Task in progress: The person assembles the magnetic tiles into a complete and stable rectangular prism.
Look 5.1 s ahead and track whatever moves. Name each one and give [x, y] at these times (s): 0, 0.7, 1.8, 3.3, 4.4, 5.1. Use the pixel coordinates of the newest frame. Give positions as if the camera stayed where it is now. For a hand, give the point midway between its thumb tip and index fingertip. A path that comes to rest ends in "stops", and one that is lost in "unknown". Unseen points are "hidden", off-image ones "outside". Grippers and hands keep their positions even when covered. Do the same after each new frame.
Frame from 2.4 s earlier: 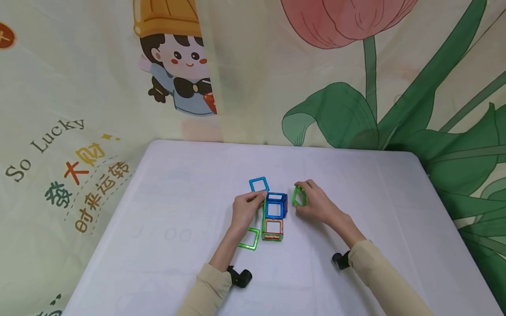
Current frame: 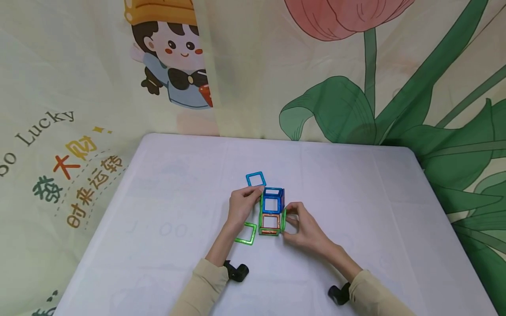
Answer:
green square magnetic tile: [284, 220] [280, 221] [282, 221] [284, 205] [285, 195] [286, 190]
multicolored magnetic tile box: [272, 212] [272, 212] [272, 212] [271, 205] [276, 204] [277, 199]
left hand: [251, 187] [251, 187] [251, 187] [242, 190] [246, 206] [238, 236]
right hand: [270, 220] [270, 216] [270, 210] [276, 211] [284, 198] [280, 204]

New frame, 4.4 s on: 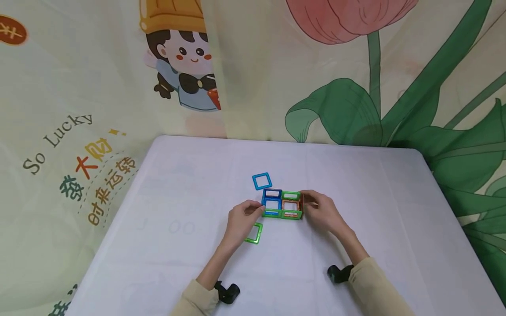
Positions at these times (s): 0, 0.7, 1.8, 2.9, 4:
green square magnetic tile: [252, 233] [253, 233] [275, 210] [298, 191] [297, 191]
multicolored magnetic tile box: [282, 205] [283, 200] [283, 200] [288, 197] [289, 196]
left hand: [251, 205] [244, 235] [266, 210] [289, 191] [289, 189]

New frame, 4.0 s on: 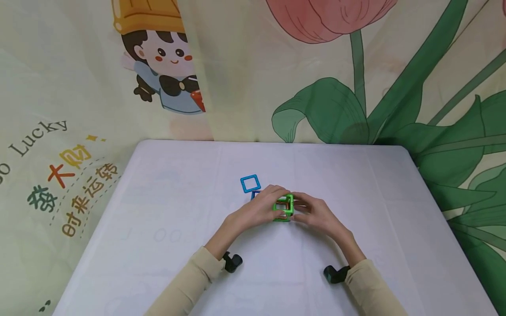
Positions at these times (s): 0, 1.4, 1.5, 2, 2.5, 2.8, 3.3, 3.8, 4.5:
light blue square magnetic tile: [250, 183] [252, 183] [251, 183] [244, 187] [239, 190] [238, 189] [254, 196] [260, 200] [261, 201]
left hand: [275, 202] [239, 181] [238, 182] [232, 186] [226, 190] [228, 189] [245, 197] [252, 200] [250, 200]

